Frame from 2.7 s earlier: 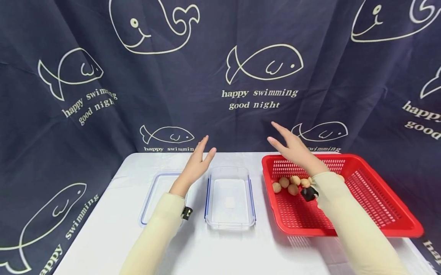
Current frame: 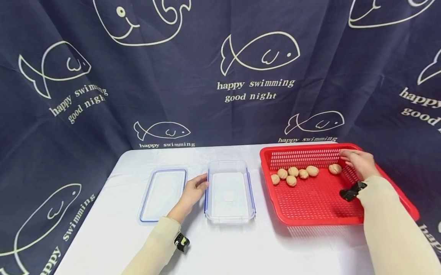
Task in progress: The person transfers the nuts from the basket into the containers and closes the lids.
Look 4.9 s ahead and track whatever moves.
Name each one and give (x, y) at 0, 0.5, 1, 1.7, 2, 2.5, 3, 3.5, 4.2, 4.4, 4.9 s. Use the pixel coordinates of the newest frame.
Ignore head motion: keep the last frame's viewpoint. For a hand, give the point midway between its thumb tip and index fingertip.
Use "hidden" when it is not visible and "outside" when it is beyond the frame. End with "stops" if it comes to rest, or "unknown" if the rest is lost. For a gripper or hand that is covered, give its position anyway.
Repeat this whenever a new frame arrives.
light brown walnut: (335, 169) (335, 169) (333, 169) (333, 168) (331, 166) (329, 160) (319, 148) (298, 136) (268, 136) (259, 138) (233, 152)

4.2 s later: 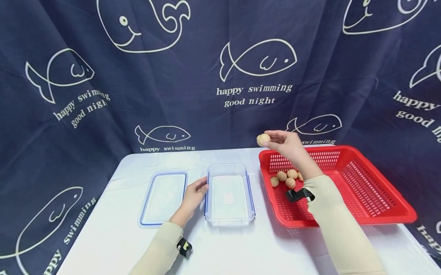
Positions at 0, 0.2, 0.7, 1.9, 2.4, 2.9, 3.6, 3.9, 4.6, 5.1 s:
light brown walnut: (263, 140) (254, 142) (227, 155) (215, 168) (215, 180) (232, 179) stops
right hand: (269, 138) (259, 141) (233, 154) (219, 167) (222, 174) (221, 173) (223, 157) (234, 150) (265, 140) (290, 139)

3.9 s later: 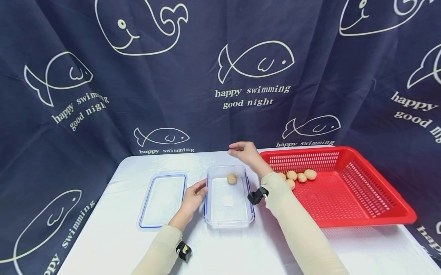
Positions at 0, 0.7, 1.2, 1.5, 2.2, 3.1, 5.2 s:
light brown walnut: (310, 174) (310, 174) (310, 174) (310, 174) (310, 174) (308, 174) (297, 152)
right hand: (233, 150) (264, 140) (288, 139) (296, 144) (315, 157) (315, 173) (301, 151)

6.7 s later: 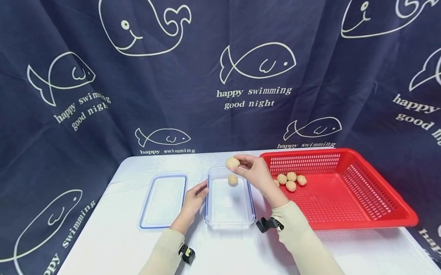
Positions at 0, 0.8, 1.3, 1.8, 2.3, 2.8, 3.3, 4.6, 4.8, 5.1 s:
light brown walnut: (232, 163) (215, 181) (216, 191) (217, 197) (217, 199) stops
right hand: (238, 164) (219, 182) (220, 192) (221, 197) (222, 197) (222, 188) (239, 166) (304, 145) (306, 150) (308, 156)

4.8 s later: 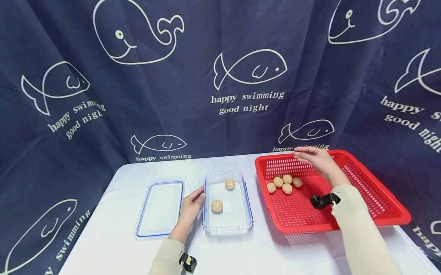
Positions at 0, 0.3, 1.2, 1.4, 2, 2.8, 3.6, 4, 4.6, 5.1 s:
light brown walnut: (298, 183) (298, 183) (298, 183) (297, 183) (296, 183) (296, 184) (296, 177) (293, 172) (285, 165) (272, 159)
right hand: (300, 152) (302, 157) (303, 179) (302, 181) (300, 183) (299, 185) (301, 178) (299, 173) (291, 165) (279, 159)

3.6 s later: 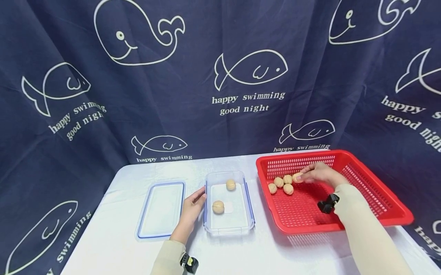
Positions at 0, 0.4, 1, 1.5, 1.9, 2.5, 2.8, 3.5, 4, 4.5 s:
light brown walnut: (298, 177) (295, 172) (287, 165) (274, 159) (260, 156) (235, 161) (224, 163) (214, 170) (213, 174) (214, 184)
right hand: (303, 178) (301, 173) (292, 165) (280, 159) (265, 157) (240, 162) (230, 164) (219, 171) (218, 175) (220, 178)

